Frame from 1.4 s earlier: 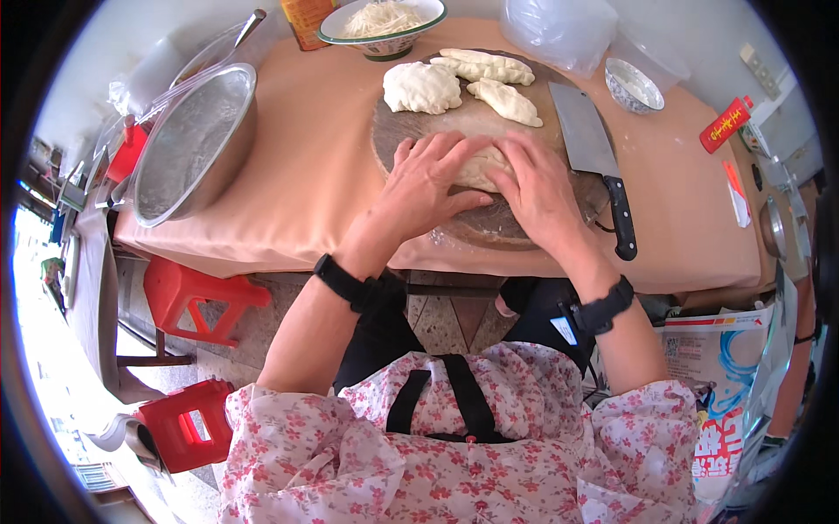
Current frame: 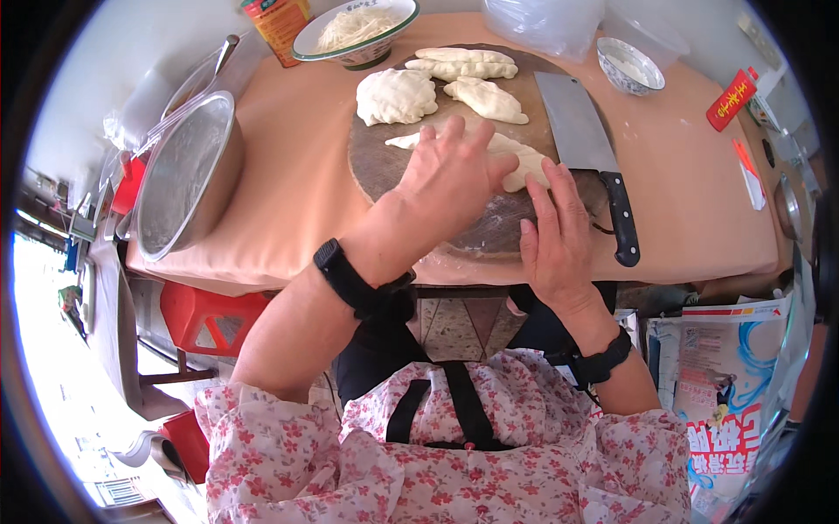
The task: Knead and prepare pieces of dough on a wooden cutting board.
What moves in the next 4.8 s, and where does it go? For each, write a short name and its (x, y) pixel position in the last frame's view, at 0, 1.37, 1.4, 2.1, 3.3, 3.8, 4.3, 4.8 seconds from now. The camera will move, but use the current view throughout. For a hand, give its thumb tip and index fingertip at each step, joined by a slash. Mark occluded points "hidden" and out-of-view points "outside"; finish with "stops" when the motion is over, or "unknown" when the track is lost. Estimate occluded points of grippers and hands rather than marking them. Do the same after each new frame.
long flattened piece of dough: (493, 155) (492, 139) (491, 143) (473, 186) (476, 193) (471, 154) (470, 200) (468, 153)
left hand: (490, 185)/(501, 164) (477, 160)/(488, 143) (479, 168)/(491, 150) (470, 218)/(490, 189) (468, 224)/(472, 168) (489, 189)/(476, 128) (487, 255)/(478, 175) (495, 204)/(476, 128)
right hand: (528, 222)/(529, 177) (524, 224)/(522, 176) (524, 223)/(522, 175) (501, 229)/(511, 176) (496, 202)/(506, 151) (485, 170)/(487, 119) (487, 229)/(495, 169) (480, 167)/(489, 125)

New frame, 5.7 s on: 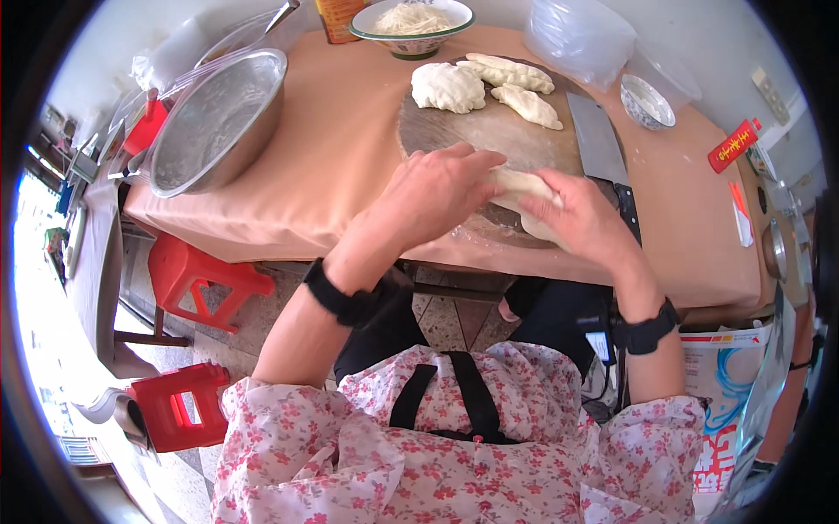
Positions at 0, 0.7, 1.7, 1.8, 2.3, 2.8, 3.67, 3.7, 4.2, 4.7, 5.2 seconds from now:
long flattened piece of dough: (511, 187) (503, 165) (500, 183) (499, 167) (492, 142) (491, 180) (459, 143) (461, 143) (506, 152) (503, 206) (506, 216)
left hand: (491, 193)/(500, 164) (497, 180)/(500, 136) (486, 192)/(493, 157) (486, 177)/(492, 145) (480, 145)/(482, 119) (471, 195)/(486, 158) (444, 147)/(449, 119) (447, 148)/(452, 120) (492, 163)/(499, 131) (482, 217)/(501, 178) (479, 216)/(489, 190)
right hand: (521, 202)/(524, 180) (505, 201)/(514, 148) (500, 221)/(511, 160) (498, 205)/(509, 147) (486, 173)/(497, 120) (488, 230)/(502, 163) (457, 184)/(468, 126) (461, 183)/(471, 126) (501, 190)/(518, 138) (510, 245)/(515, 190) (526, 228)/(526, 198)

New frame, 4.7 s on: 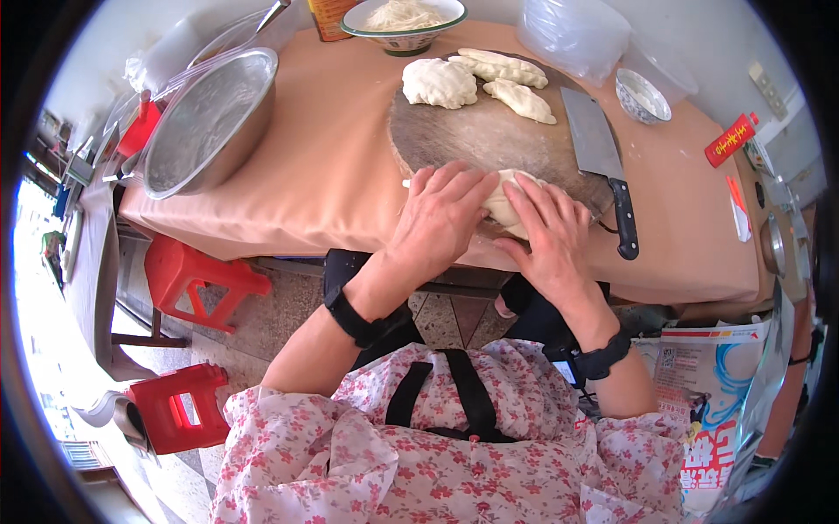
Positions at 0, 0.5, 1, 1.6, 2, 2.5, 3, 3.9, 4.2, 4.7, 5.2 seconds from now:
long flattened piece of dough: (497, 202) (499, 211) (494, 170) (488, 136) (489, 152) (491, 171) (490, 134) (487, 212) (486, 210) (495, 206) (498, 172)
left hand: (476, 213)/(494, 173) (472, 211)/(482, 186) (502, 222)/(502, 156) (506, 184)/(490, 117) (501, 225)/(491, 146) (496, 237)/(495, 155) (503, 188)/(492, 120) (454, 228)/(487, 203) (445, 193)/(472, 174) (494, 245)/(514, 188) (487, 188)/(501, 146)
right hand: (504, 241)/(508, 185) (520, 224)/(520, 193) (508, 206)/(513, 162) (493, 164)/(501, 121) (494, 200)/(508, 151) (495, 216)/(508, 167) (494, 167)/(505, 125) (517, 243)/(506, 207) (526, 203)/(522, 183) (532, 199)/(533, 175) (508, 194)/(517, 148)

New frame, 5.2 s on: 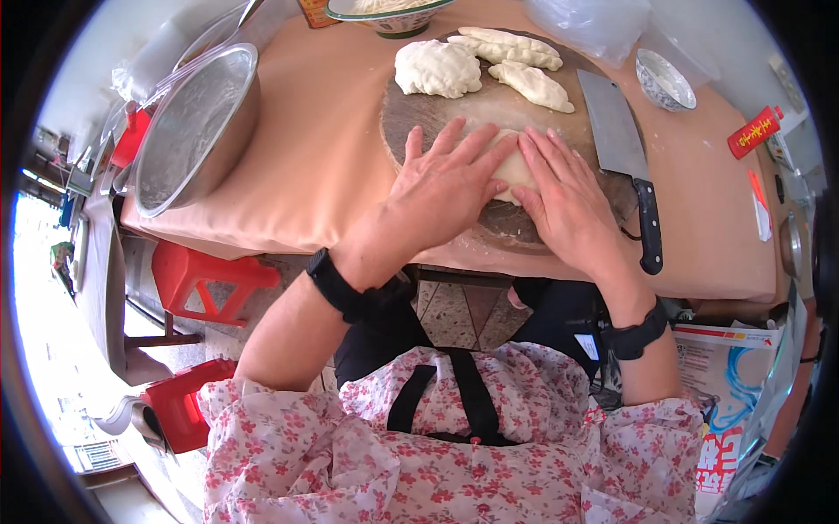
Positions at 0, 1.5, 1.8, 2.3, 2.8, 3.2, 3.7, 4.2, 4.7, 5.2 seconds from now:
long flattened piece of dough: (506, 166) (492, 170) (492, 170) (487, 153) (489, 177) (488, 166) (486, 129) (488, 189) (497, 200) (494, 150)
left hand: (494, 185)/(508, 138) (407, 159)/(429, 134) (443, 175)/(452, 129) (489, 162)/(473, 103) (481, 202)/(474, 143) (479, 181)/(473, 132) (476, 146)/(470, 101) (465, 216)/(468, 157) (440, 193)/(446, 158) (505, 226)/(507, 152)
right hand: (517, 191)/(527, 139) (528, 211)/(535, 160) (528, 211)/(535, 159) (519, 199)/(531, 145) (518, 222)/(532, 161) (514, 208)/(528, 148) (510, 161)/(524, 110) (516, 238)/(529, 170) (540, 216)/(547, 195) (514, 214)/(522, 161)

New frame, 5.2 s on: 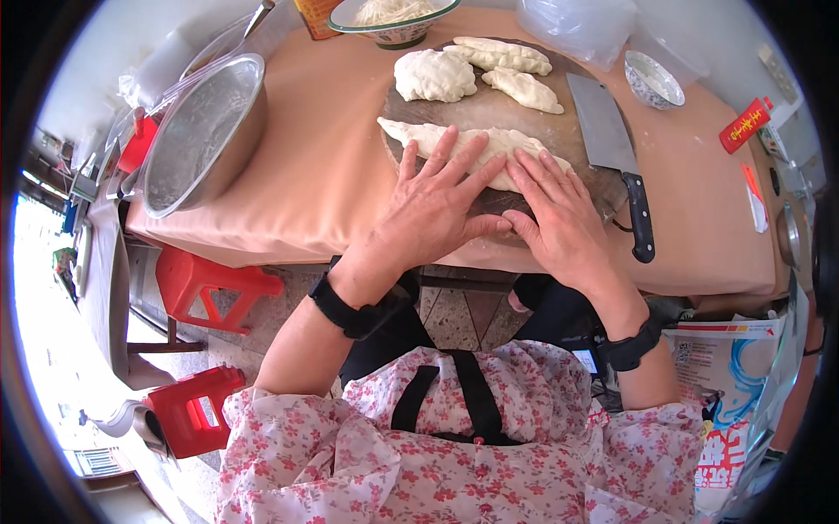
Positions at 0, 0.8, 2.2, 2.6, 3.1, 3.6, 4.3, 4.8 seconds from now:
long flattened piece of dough: (488, 153) (482, 126) (483, 134) (485, 183) (477, 212) (483, 160) (479, 117) (484, 131)
left hand: (501, 226)/(501, 155) (514, 192)/(504, 129) (489, 195)/(474, 133) (450, 229)/(469, 185) (417, 204)/(447, 191) (471, 218)/(476, 157) (493, 172)/(471, 111) (496, 218)/(473, 142)
right hand: (510, 214)/(516, 163) (508, 170)/(514, 127) (504, 185)/(517, 133) (516, 248)/(517, 195) (535, 238)/(529, 215) (517, 223)/(517, 181) (507, 153)/(510, 120) (512, 201)/(523, 156)

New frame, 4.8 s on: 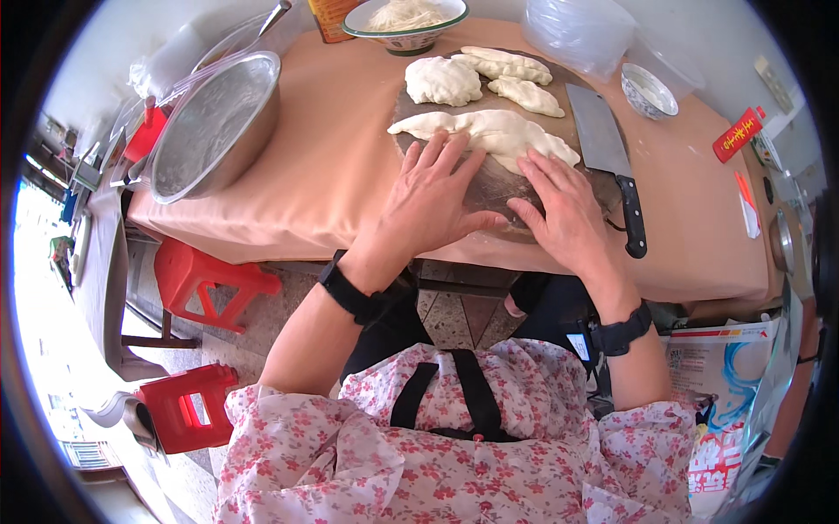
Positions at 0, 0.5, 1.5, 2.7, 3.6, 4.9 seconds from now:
left hand: (499, 217)/(479, 144) (498, 163)/(480, 121) (598, 270)/(649, 207) (565, 257)/(595, 210) (559, 245)/(580, 211) (451, 154)/(477, 134)
right hand: (515, 201)/(526, 159) (516, 179)/(526, 146) (502, 194)/(522, 149) (513, 195)/(530, 147) (508, 198)/(525, 149) (516, 194)/(525, 148)

